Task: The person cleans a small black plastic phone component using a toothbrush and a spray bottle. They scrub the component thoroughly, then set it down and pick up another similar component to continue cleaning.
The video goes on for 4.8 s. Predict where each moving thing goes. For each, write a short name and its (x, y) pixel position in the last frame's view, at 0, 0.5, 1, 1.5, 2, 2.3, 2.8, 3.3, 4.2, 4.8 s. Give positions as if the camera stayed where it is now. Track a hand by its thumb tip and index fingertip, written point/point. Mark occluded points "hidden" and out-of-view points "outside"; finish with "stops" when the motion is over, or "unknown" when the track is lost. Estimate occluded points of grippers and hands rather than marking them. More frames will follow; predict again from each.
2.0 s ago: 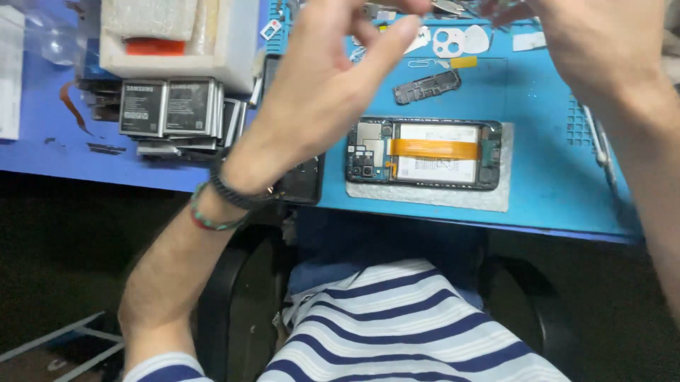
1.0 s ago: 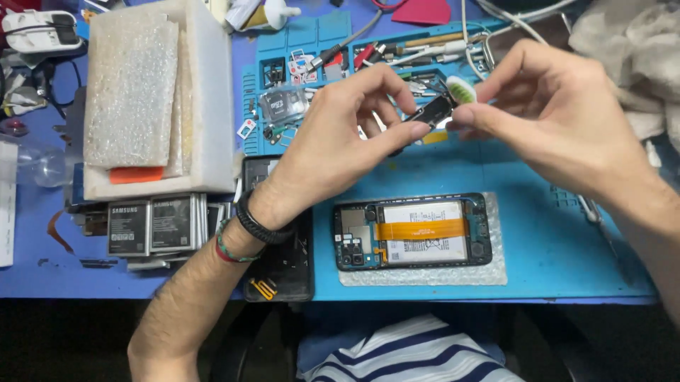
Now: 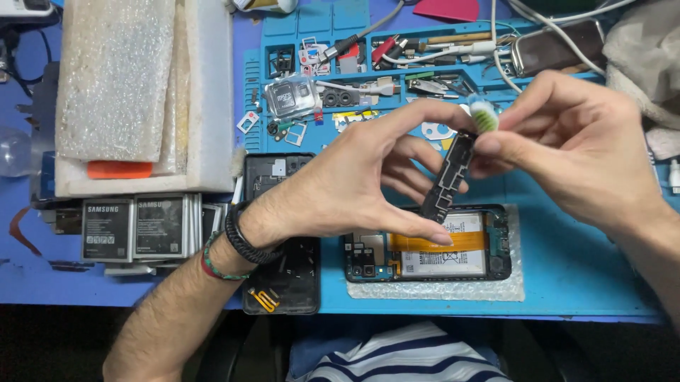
narrow black plastic speaker module: (449, 177) (439, 155) (441, 169) (440, 174) (440, 180) (435, 171) (441, 153) (446, 152) (440, 122) (439, 131)
green and white toothbrush: (483, 117) (504, 107) (463, 159) (478, 135) (465, 149) (469, 145) (458, 177) (478, 152) (488, 145) (458, 165)
left hand: (449, 247)/(471, 129) (441, 223)/(455, 106) (440, 231)/(463, 129) (440, 231)/(463, 129) (440, 239)/(467, 133) (438, 231)/(461, 126) (442, 224)/(458, 102) (451, 225)/(463, 100) (453, 201)/(446, 62) (470, 194)/(429, 85)
right hand: (479, 143)/(501, 134) (534, 102)/(531, 89) (486, 134)/(478, 139) (504, 102)/(502, 110) (492, 121)/(487, 128) (493, 115)/(491, 127) (482, 151)/(476, 156) (497, 117)/(497, 132) (511, 109)/(512, 117) (481, 139)/(480, 141)

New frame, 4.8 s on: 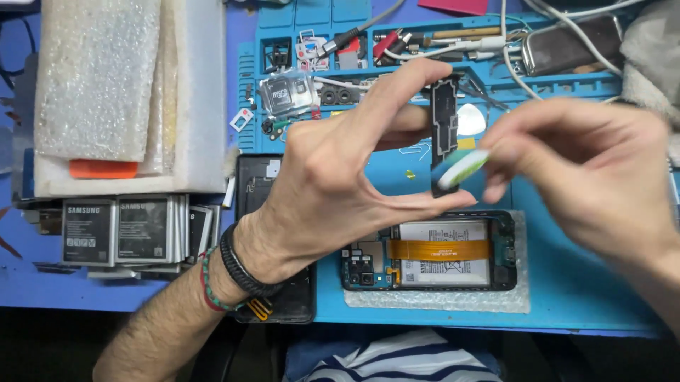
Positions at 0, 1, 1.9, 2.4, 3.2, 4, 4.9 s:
narrow black plastic speaker module: (444, 132) (446, 131) (439, 127) (450, 141) (466, 157) (463, 163) (455, 188)
green and white toothbrush: (463, 169) (473, 168) (467, 162) (463, 200) (479, 185) (480, 190) (558, 60)
left hand: (476, 201)/(436, 82) (469, 187)/(435, 77) (476, 173)/(442, 72) (469, 221)/(446, 70) (485, 255)/(479, 82) (472, 265)/(481, 98) (456, 277)/(478, 122)
right hand: (489, 141)/(488, 144) (495, 139)/(490, 148) (489, 137)/(484, 138) (479, 166)/(475, 179) (500, 151)/(491, 157) (505, 156)/(495, 160) (605, 41)/(596, 34)

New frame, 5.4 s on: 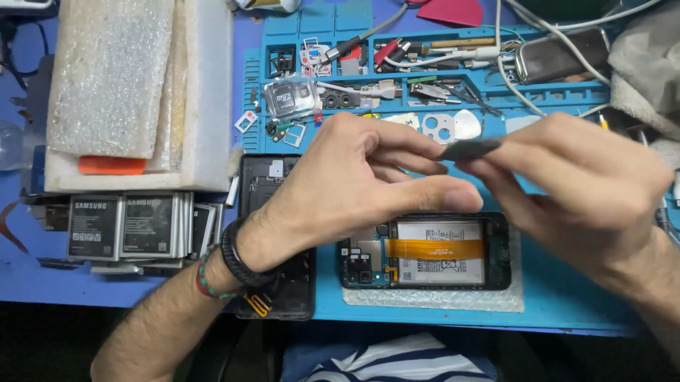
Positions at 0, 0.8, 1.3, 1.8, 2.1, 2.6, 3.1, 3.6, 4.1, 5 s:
narrow black plastic speaker module: (470, 150) (442, 146) (452, 169) (453, 171) (457, 174) (458, 185) (457, 193) (448, 165) (445, 146) (465, 185)
green and white toothbrush: (529, 88) (503, 108) (465, 204) (491, 160) (449, 205) (497, 133) (450, 178) (483, 152) (444, 208) (551, 108)
left hand: (466, 203)/(447, 158) (455, 217)/(445, 88) (465, 246)/(459, 117) (473, 236)/(458, 109) (471, 237)/(466, 120) (469, 233)/(466, 120) (470, 240)/(470, 126) (462, 225)/(457, 109) (479, 200)/(450, 85) (480, 273)/(480, 117)
right hand: (476, 156)/(483, 157) (547, 98)/(532, 90) (487, 169)/(478, 180) (517, 125)/(515, 132) (475, 172)/(470, 186) (527, 100)/(520, 114) (478, 152)/(480, 154) (508, 121)/(505, 139) (469, 189)/(459, 189) (592, 94)/(576, 87)

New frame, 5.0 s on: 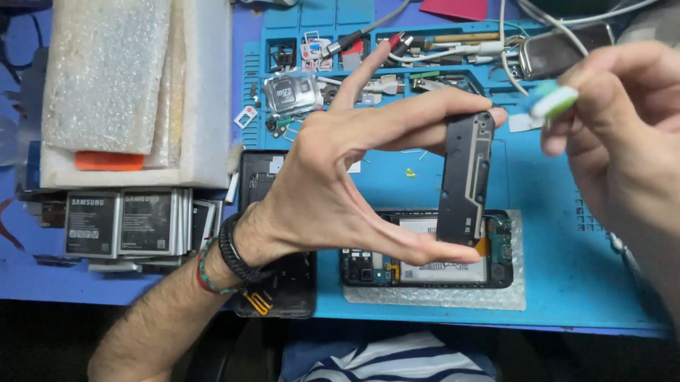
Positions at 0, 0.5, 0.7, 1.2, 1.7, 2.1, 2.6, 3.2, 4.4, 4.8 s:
narrow black plastic speaker module: (465, 179) (467, 193) (462, 186) (460, 177) (456, 168) (450, 147) (443, 143) (443, 142) (462, 191) (457, 171)
green and white toothbrush: (552, 102) (550, 93) (520, 117) (488, 136) (454, 179) (449, 191) (458, 184) (465, 177) (451, 178) (447, 210)
left hand: (481, 269)/(481, 110) (474, 263)/(482, 138) (466, 253)/(470, 129) (482, 227)/(471, 112) (471, 207)/(468, 112) (476, 207)/(458, 91) (474, 199)/(449, 81) (473, 192)/(449, 80) (483, 237)/(475, 126) (467, 242)/(464, 116)
right hand: (595, 87)/(578, 80) (583, 74)/(566, 78) (562, 84)/(553, 93) (525, 109)/(521, 119) (482, 150)/(478, 156) (476, 171)/(470, 171) (482, 159)/(482, 165) (490, 146)/(488, 162) (483, 155)/(482, 162) (472, 184)/(472, 190)

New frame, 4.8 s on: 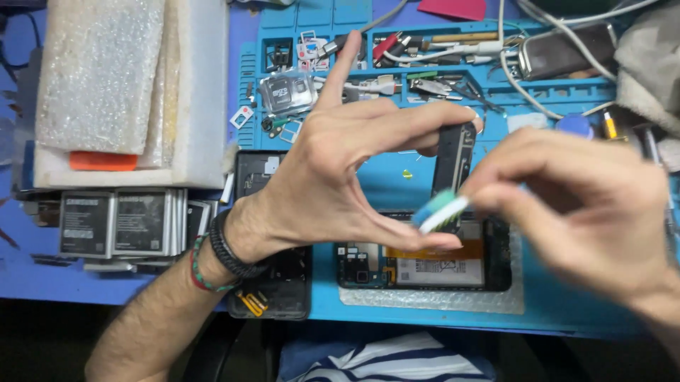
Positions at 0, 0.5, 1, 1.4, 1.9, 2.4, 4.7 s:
narrow black plastic speaker module: (453, 173) (455, 152) (449, 183) (448, 179) (440, 162) (430, 175) (250, 169)
green and white toothbrush: (443, 212) (539, 132) (517, 134) (464, 209) (466, 193) (469, 193) (465, 145)
left hand: (462, 246)/(460, 116) (437, 226)/(476, 88) (431, 244)/(480, 120) (430, 239)/(477, 123) (426, 222)/(473, 106) (428, 233)/(476, 124) (304, 214)/(232, 186)
right hand: (469, 186)/(469, 192) (579, 113)/(559, 108) (546, 108)/(526, 109) (501, 182)/(479, 183) (501, 166)/(486, 170) (503, 158)/(489, 168) (495, 143)/(488, 140)

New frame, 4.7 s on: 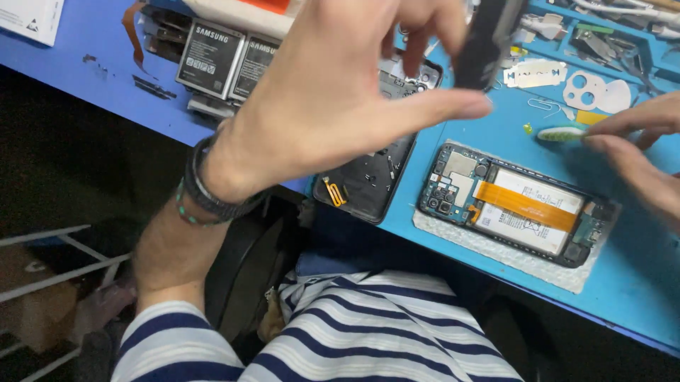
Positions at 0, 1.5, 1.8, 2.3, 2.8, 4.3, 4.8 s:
narrow black plastic speaker module: (491, 37) (511, 114) (519, 110) stops
wide black plastic motherboard cover with copper patch: hidden (395, 118) (395, 118) (387, 117) (377, 125) (505, 124) (505, 124)
left hand: (462, 121)/(427, 60) (383, 140)/(378, 98) (341, 76)/(363, 68) (365, 153)/(405, 72) (400, 147)/(401, 130) outside (170, 11)/outside
right hand: (596, 143)/(587, 139) (551, 132)/(554, 116) (640, 161)/(641, 138) (629, 169)/(631, 142) (633, 152)/(639, 134) (660, 133)/(665, 103) outside

